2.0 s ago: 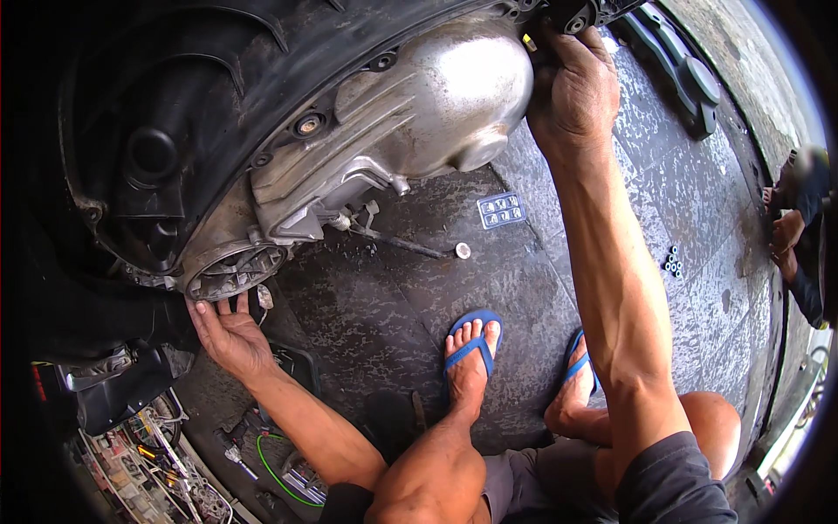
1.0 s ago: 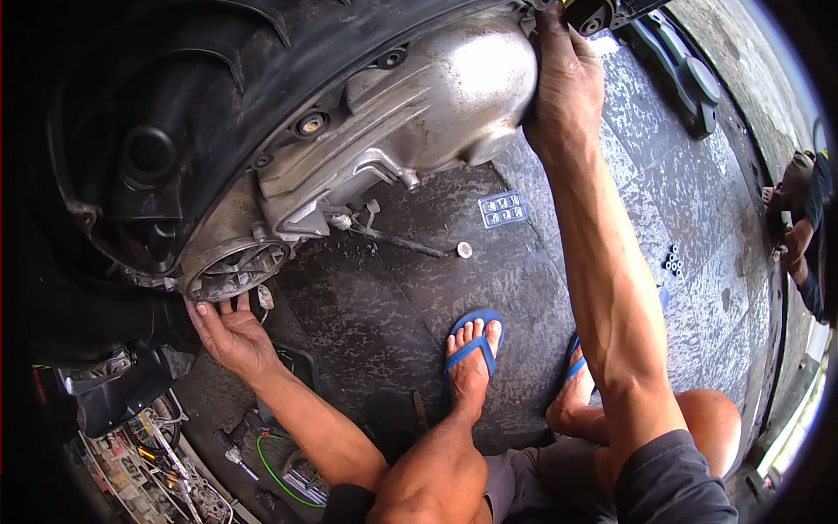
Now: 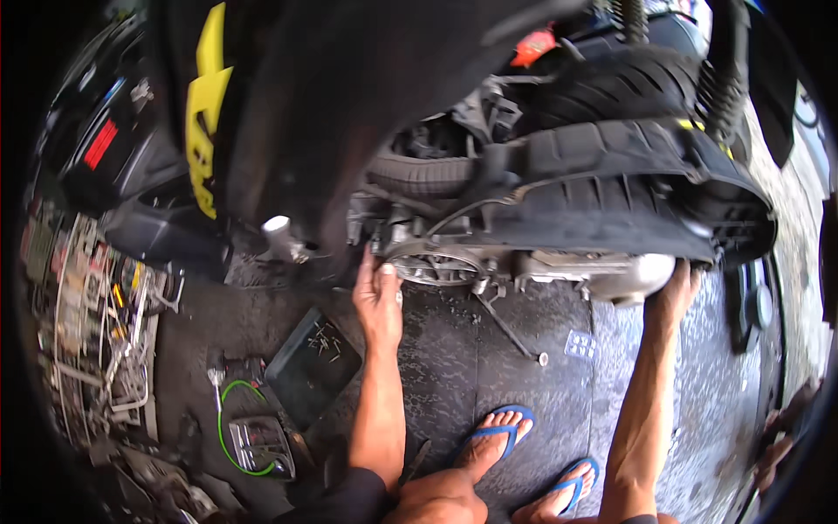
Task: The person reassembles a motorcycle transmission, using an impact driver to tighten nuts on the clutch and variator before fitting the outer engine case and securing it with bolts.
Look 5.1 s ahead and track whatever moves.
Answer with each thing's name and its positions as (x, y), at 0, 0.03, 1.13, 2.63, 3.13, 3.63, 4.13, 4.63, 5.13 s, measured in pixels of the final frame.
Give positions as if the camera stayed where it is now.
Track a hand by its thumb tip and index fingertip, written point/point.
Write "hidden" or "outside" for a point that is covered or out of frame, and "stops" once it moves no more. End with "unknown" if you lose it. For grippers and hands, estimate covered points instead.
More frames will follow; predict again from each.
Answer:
left hand: (388, 265)/(371, 244) (389, 265)/(371, 244) (397, 263)/(376, 239) (417, 284)/(440, 270) (414, 271)/(426, 262) (458, 414)/(457, 414) (396, 473)/(390, 466) (392, 463)/(386, 457) (353, 480)/(348, 483)
right hand: (683, 247)/(682, 239) (684, 248)/(682, 238) (708, 292)/(695, 267) (390, 339)/(402, 320) (690, 334)/(675, 319) (665, 323)/(664, 319) (680, 385)/(682, 376) (662, 385)/(664, 371) (637, 395)/(641, 379)

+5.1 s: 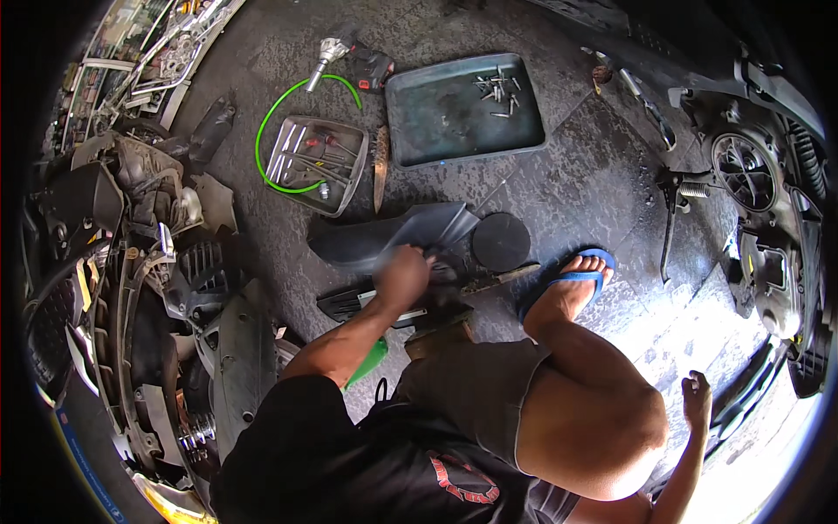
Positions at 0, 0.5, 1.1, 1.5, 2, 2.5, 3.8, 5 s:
dark crumpled rag: (435, 269) (691, 241) (661, 241) (641, 254) (679, 293) (701, 320) (724, 430) (674, 519)
teal rectangular tray: (465, 110) (465, 110) (465, 110) (465, 110) (465, 110) (465, 110) (480, 122) (652, 366)
left hand: (436, 259)/(424, 258) (702, 264)/(688, 212) (687, 255)/(694, 265) (685, 298)/(686, 267) (549, 269)/(535, 256) (516, 275)/(517, 268) (405, 150)/(408, 158) (687, 317)/(675, 309)
right hand: (687, 378)/(691, 370) (703, 262)/(678, 241) (686, 267)/(679, 250) (692, 285)/(671, 262) (701, 285)/(689, 274) (723, 309)/(709, 298) (739, 423)/(737, 414) outside/(691, 509)

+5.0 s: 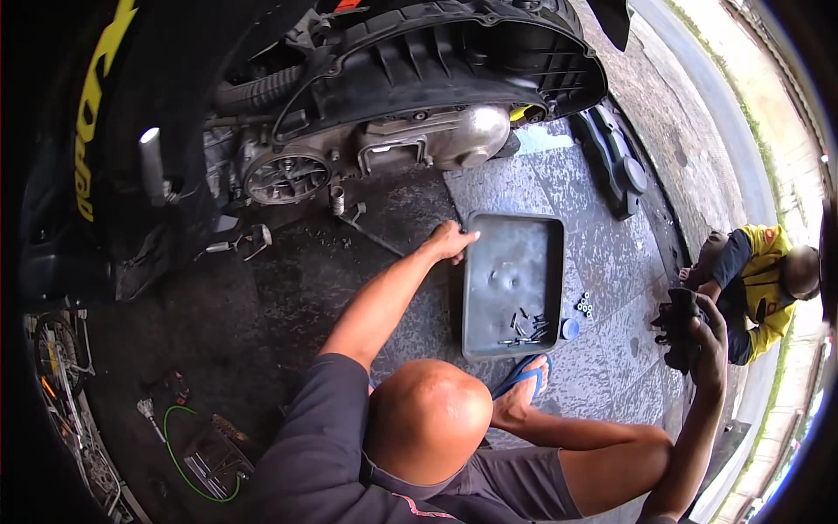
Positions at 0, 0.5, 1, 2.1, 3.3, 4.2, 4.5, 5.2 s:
dark crumpled rag: (678, 330) (664, 310) (667, 308) (449, 308) (521, 308) (468, 310) (487, 309) (522, 318)
teal rectangular tray: (513, 286) (526, 270) (515, 267) (455, 273) stops
long black plastic cover: hidden hidden hidden (285, 457) (248, 280) (248, 302) stops
air filter panel: (315, 497) (315, 497) (315, 497) (315, 497) hidden (338, 492) (293, 436) (222, 350)
left hand: (474, 235)/(464, 244) (467, 228)/(453, 196) (468, 257)/(464, 240) (314, 448)/(271, 443) (284, 307)/(276, 257) (358, 480)/(324, 467) (293, 428)/(273, 428) (322, 389)/(300, 373)
right hand: (694, 321)/(683, 296) (676, 299)/(664, 281) (679, 300)/(671, 276) (433, 308)/(432, 286) (504, 299)/(506, 278) (449, 305)/(452, 287) (467, 306)/(475, 288) (504, 311)/(508, 297)

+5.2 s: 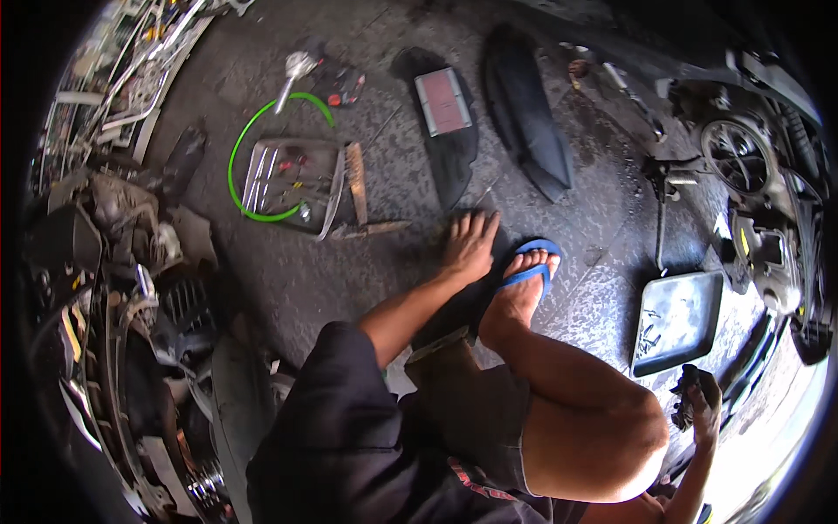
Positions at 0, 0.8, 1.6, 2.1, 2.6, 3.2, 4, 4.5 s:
dark crumpled rag: (686, 397) (654, 340) (667, 352) (670, 357) (668, 316) (660, 381) (622, 252) (517, 194)
round black foam disc: (471, 236) (492, 175) stops
green plastic bottle: (367, 391) (367, 391) (269, 284) (281, 275) stops
small wooden stool: (441, 358) (441, 358) (441, 358) (441, 353) (408, 337) (370, 318) stops
left hand: (489, 245)/(495, 215) (389, 365)/(372, 355) (294, 279)/(289, 259) (442, 341)/(437, 327) (479, 371)/(491, 350) (427, 326)/(434, 315) (541, 195)/(558, 228) (509, 173)/(535, 191)
right hand: (693, 383)/(689, 374) (656, 349)/(654, 331) (671, 350)/(671, 338) (673, 347)/(669, 337) (674, 305)/(663, 297) (679, 368)/(673, 356) (641, 241)/(648, 224) (535, 168)/(535, 162)

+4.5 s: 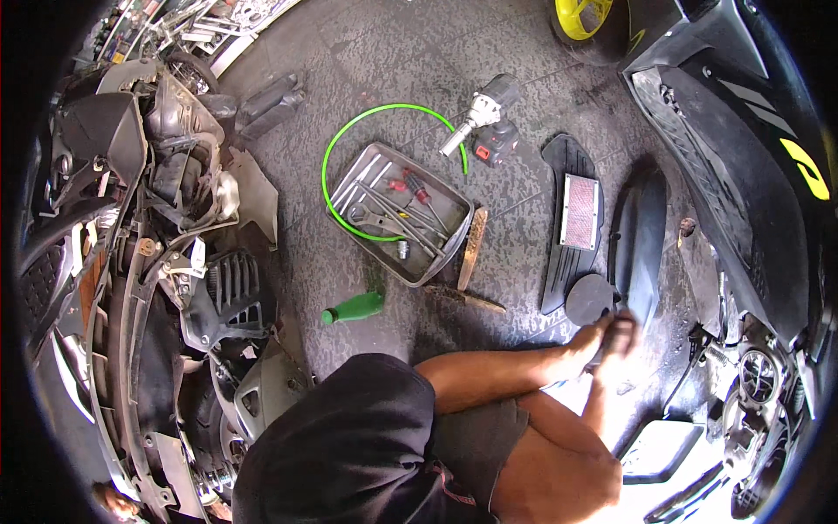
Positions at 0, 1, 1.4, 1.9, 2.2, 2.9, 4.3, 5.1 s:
dark crumpled rag: (608, 334) (497, 286) (417, 234) hidden hidden hidden hidden hidden
T-handle socket wrench: hidden hidden hidden hidden hidden (344, 157) hidden (603, 497)
left hand: (609, 313)/(618, 334) (505, 291)/(498, 283) (423, 232)/(412, 236) (422, 218)/(408, 211) (430, 217)/(418, 209) (357, 169)/(365, 194) (609, 430)/(617, 415) (713, 362)/(712, 360)
right hand: (634, 327)/(633, 316) (637, 478)/(640, 478) (635, 476)/(635, 478) (631, 492)/(630, 494) (627, 491)/(625, 493) (622, 495)/(618, 496) (618, 502)/(613, 497) (601, 512)/(594, 511)

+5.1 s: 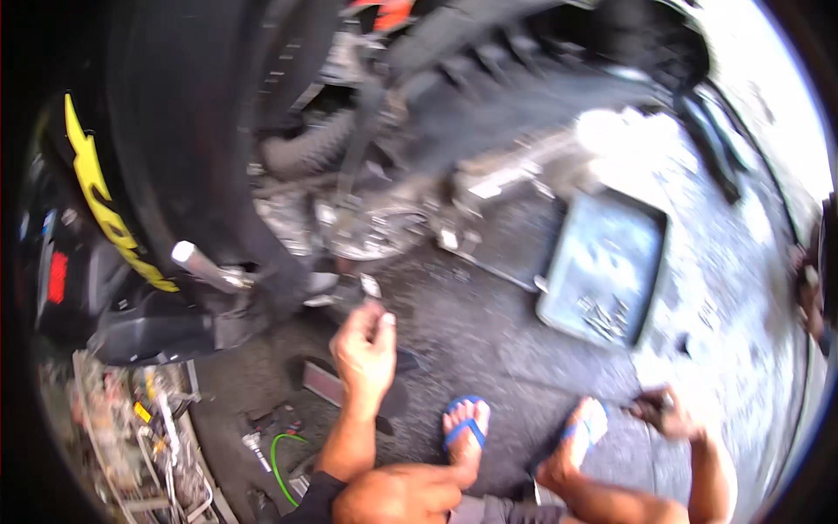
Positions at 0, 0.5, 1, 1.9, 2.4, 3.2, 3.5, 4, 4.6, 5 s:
T-handle socket wrench: (615, 405) (701, 445) (696, 478) (672, 425) (668, 430) stops
steel bolt: hidden hidden hidden hidden hidden hidden hidden (567, 350) (582, 269) (582, 269)
left hand: (382, 317)/(382, 317) (502, 370)/(490, 369) (582, 360)/(593, 335) (556, 348)/(548, 343) (558, 339)/(553, 334) (579, 354)/(578, 348) (563, 320)/(562, 329) (560, 350)/(559, 338) (563, 336)/(562, 338) (563, 326)/(566, 326)
right hand: (636, 411)/(640, 410) (725, 477)/(726, 471) outside/(695, 520) (685, 474)/(683, 469) (680, 476)/(678, 470) (678, 470)/(674, 468) (678, 472)/(675, 468) (676, 476)/(674, 472) stops

